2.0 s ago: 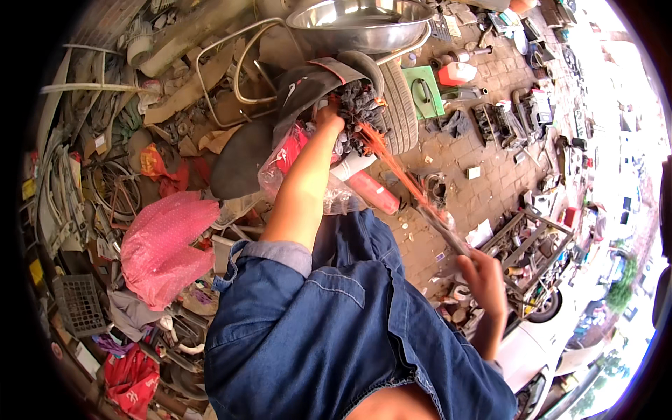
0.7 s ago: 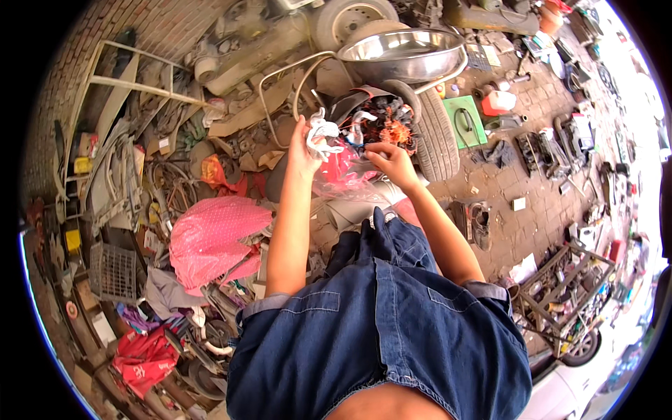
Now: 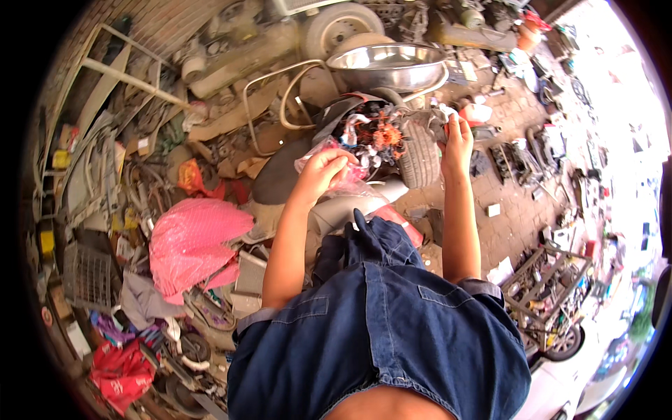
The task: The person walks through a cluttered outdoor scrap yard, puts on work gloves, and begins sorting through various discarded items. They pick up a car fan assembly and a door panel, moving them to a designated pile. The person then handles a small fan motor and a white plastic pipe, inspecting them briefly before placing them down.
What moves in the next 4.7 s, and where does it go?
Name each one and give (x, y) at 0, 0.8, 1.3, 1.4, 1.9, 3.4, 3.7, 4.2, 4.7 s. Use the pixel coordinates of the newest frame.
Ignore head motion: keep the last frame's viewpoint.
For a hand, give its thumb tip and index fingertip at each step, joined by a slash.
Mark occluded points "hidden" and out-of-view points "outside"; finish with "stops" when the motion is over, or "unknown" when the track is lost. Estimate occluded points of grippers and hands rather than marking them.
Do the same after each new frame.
left hand: (352, 169)/(356, 153) (375, 136)/(374, 111) (533, 282)/(535, 276) (535, 287)/(540, 284) (527, 340)/(527, 335) (600, 240)/(600, 237) (615, 225)/(616, 223) (623, 220)/(626, 218) (630, 218)/(631, 217)
right hand: (452, 116)/(446, 123) (533, 228)/(530, 225) (519, 320)/(533, 303) (525, 338)/(539, 321) (527, 340)/(529, 339) (600, 236)/(601, 231) (612, 225)/(612, 218) (630, 230)/(632, 216) (639, 218)/(640, 209)

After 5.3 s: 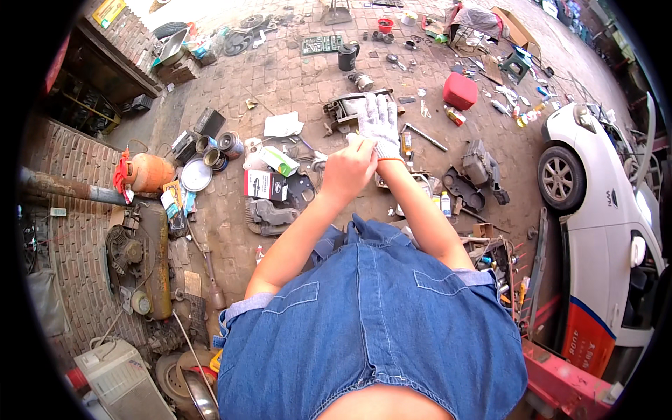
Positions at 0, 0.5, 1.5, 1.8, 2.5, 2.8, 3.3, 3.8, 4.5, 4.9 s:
left hand: (374, 157)/(372, 146) (391, 173)/(388, 169) (331, 138)/(330, 136) (330, 140)/(328, 135) (337, 156)/(339, 145) (342, 164)/(341, 157) (352, 155)/(353, 149) (355, 156)/(348, 157) (341, 173)/(333, 168) (360, 174)/(360, 162)
right hand: (358, 127)/(364, 100) (369, 131)/(367, 119) (372, 152)/(368, 150) (377, 143)/(379, 140) (373, 136)/(369, 136) (384, 135)/(383, 138) (360, 143)/(358, 141) (361, 157)/(358, 152) (373, 155)/(372, 152) (346, 160)/(347, 155)

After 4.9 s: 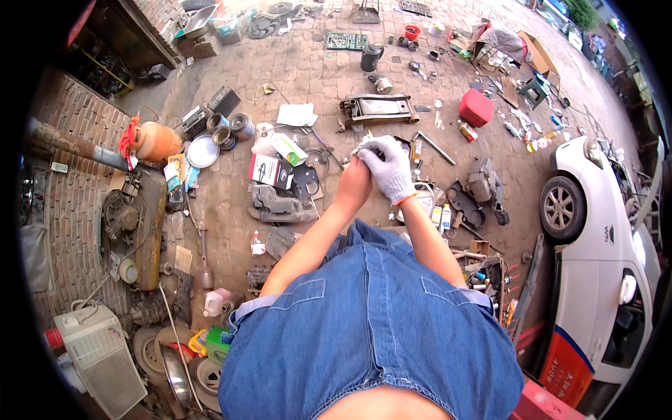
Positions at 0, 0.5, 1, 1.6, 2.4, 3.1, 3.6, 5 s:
left hand: (374, 171)/(375, 160) (324, 128)/(338, 122) (328, 157)/(336, 150) (324, 77)/(332, 70) outside outside outside (264, 4)/(267, 6)
right hand: (364, 154)/(366, 150) (342, 180)/(345, 175) (318, 201)/(319, 196) (339, 106)/(338, 109) (308, 16)/(303, 16) outside outside outside

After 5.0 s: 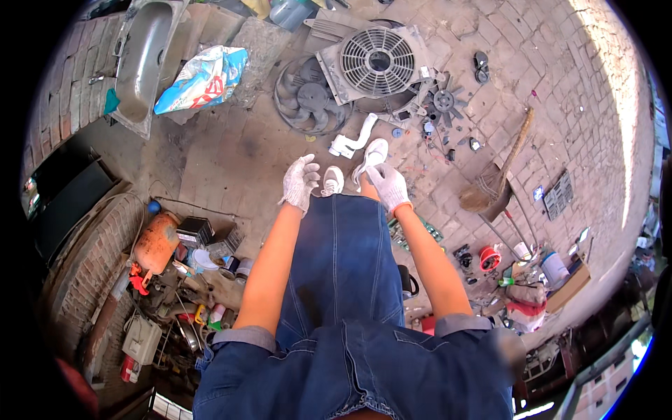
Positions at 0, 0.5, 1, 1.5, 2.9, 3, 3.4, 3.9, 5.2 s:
grey fan housing with round grille: (377, 63) (378, 61) (351, 65) (308, 89) (330, 102) (351, 106) (433, 130) (443, 145) (444, 185)
large spoked radiator fan shroud: (397, 105) (397, 105) (397, 105) (397, 105) (397, 105) (397, 105) (397, 105) (370, 70) (389, 59)
dark fan blade wheel with outer ring: (312, 97) (312, 97) (312, 97) (347, 77) (366, 110) (393, 121) (475, 175) (442, 122) (442, 161)
left hand: (303, 160)/(312, 159) (326, 138)/(330, 141) (285, 118)/(296, 115) (298, 153)/(301, 152) (324, 162)/(314, 155) (342, 170)/(334, 157) (364, 109)/(361, 93) (364, 88)/(362, 84) (388, 79)/(385, 74)
right hand: (368, 170)/(372, 176) (390, 83)/(385, 96) (396, 82)/(398, 79) (337, 98)/(354, 91) (348, 132)/(359, 125) (373, 146)/(376, 139) (449, 183)/(445, 178) (445, 201)/(436, 196) (435, 236)/(429, 228)

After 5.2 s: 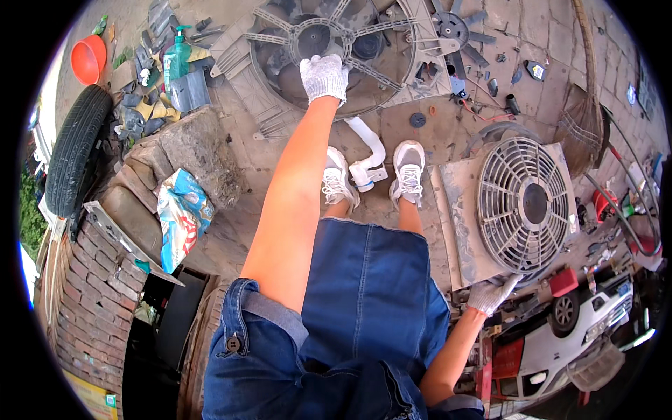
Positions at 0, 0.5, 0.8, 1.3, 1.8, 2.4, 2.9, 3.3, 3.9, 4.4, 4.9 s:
grey fan housing with round grille: (514, 208) (501, 204) (500, 201) (527, 247) (614, 373) hidden hidden hidden hidden hidden hidden
large spoked radiator fan shroud: (320, 44) (335, 69) (331, 67) (250, 89) (97, 240) hidden hidden hidden hidden hidden hidden
dark fan blade wheel with outer ring: (502, 132) (486, 129) (486, 124) (541, 308) (582, 405) hidden hidden hidden hidden hidden hidden
left hand: (344, 69)/(335, 67) (365, 94)/(349, 84) (363, 92)/(348, 83) (207, 104)/(206, 101) (85, 263)/(94, 250) unknown
right hand: (521, 276)/(512, 258) (514, 267)/(508, 252) (514, 266)/(505, 249) (530, 318)/(521, 291) (577, 414)/(585, 385) unknown

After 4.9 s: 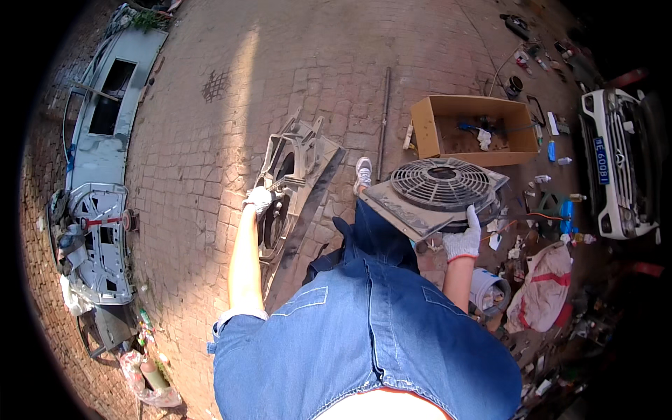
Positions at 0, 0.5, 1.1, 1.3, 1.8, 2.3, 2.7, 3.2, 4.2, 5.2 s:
grey fan housing with round grille: (436, 192) (410, 25) outside outside outside outside outside outside outside outside
large spoked radiator fan shroud: (291, 194) (296, 55) outside outside outside outside outside outside outside outside
dark fan blade wheel with outer ring: (483, 212) (453, 34) outside outside outside outside outside outside outside outside
left hand: (281, 193)/(280, 199) (280, 52)/(279, 61) outside outside outside outside outside outside outside outside
right hand: (471, 206)/(463, 199) (441, 31)/(437, 31) outside outside outside outside outside outside outside outside

